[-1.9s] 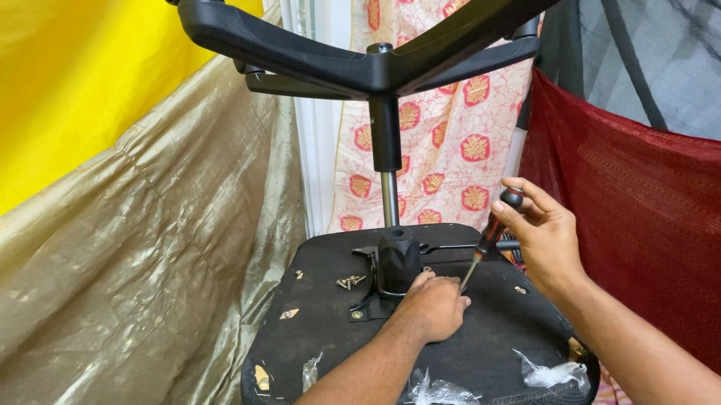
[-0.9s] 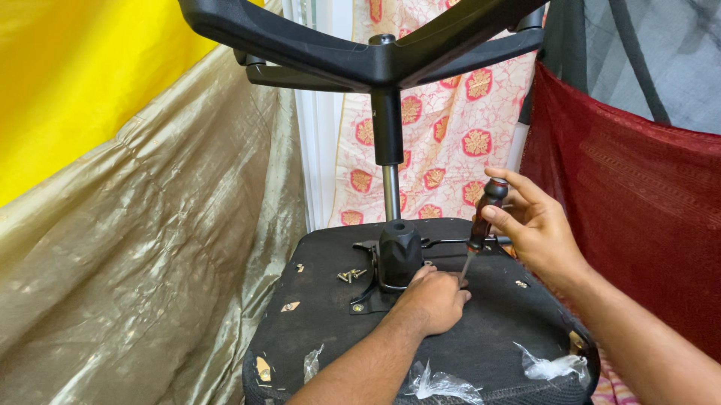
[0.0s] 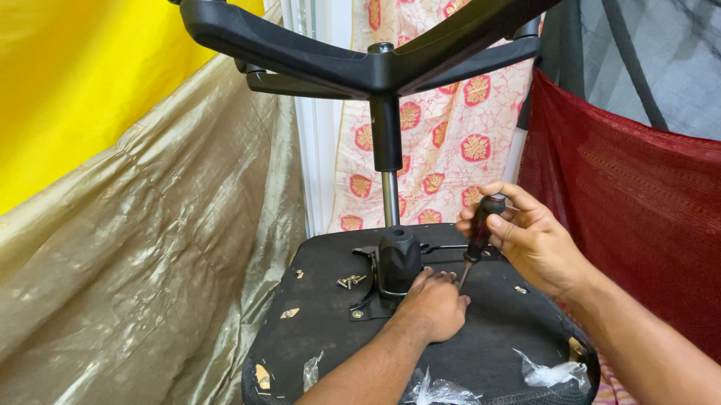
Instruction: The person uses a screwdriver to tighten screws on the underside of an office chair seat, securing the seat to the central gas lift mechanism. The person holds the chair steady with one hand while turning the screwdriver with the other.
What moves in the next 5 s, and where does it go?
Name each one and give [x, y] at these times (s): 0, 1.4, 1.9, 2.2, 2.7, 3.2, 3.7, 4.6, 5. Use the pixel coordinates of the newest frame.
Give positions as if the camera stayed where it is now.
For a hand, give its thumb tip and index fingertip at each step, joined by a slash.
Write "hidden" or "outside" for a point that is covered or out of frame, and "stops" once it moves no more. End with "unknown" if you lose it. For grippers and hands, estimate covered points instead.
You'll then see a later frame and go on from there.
screwdriver with dark red and black handle: [477, 242] [483, 238] [482, 238] [482, 240] [493, 240] [485, 237] stops
right hand: [490, 219]/[483, 192] [498, 206]/[490, 186] [498, 199]/[491, 182] [491, 211]/[489, 190] [504, 200]/[502, 191] [510, 202]/[499, 178] [488, 207]/[489, 184] [498, 207]/[499, 186] [502, 208]/[497, 184]

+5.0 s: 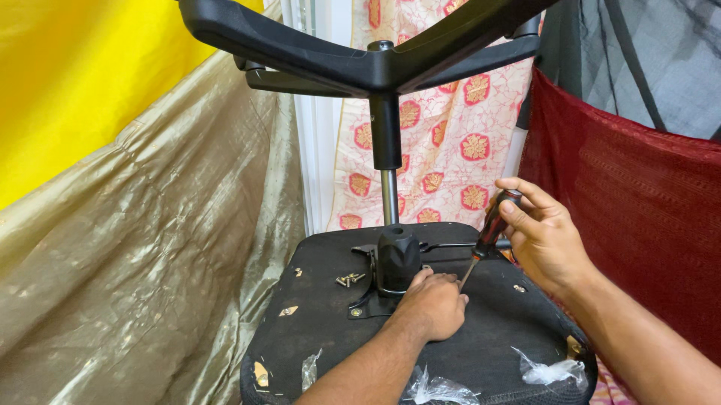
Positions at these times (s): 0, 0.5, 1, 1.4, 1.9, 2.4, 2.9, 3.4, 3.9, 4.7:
right hand: [503, 207]/[498, 183] [521, 201]/[507, 184] [506, 204]/[495, 186] [500, 204]/[492, 188] [508, 203]/[494, 183] [494, 205]/[483, 187] [507, 198]/[501, 180] [517, 197]/[500, 181] [506, 203]/[505, 187] [502, 199]/[495, 186]

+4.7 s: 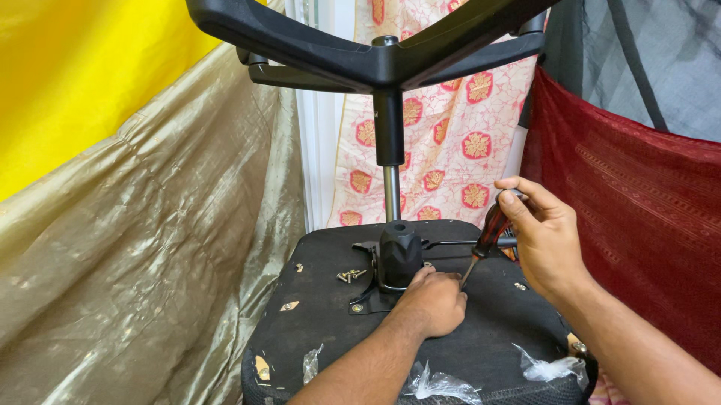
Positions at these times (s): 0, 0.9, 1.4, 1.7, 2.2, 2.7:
left hand: [462, 295]/[457, 293] [462, 295]/[457, 291] [461, 297]/[454, 282] [460, 296]/[446, 279] stops
right hand: [505, 197]/[498, 185] [524, 194]/[515, 186] [522, 193]/[507, 190] [504, 201]/[502, 189] [524, 188]/[507, 180] [515, 193]/[502, 175]

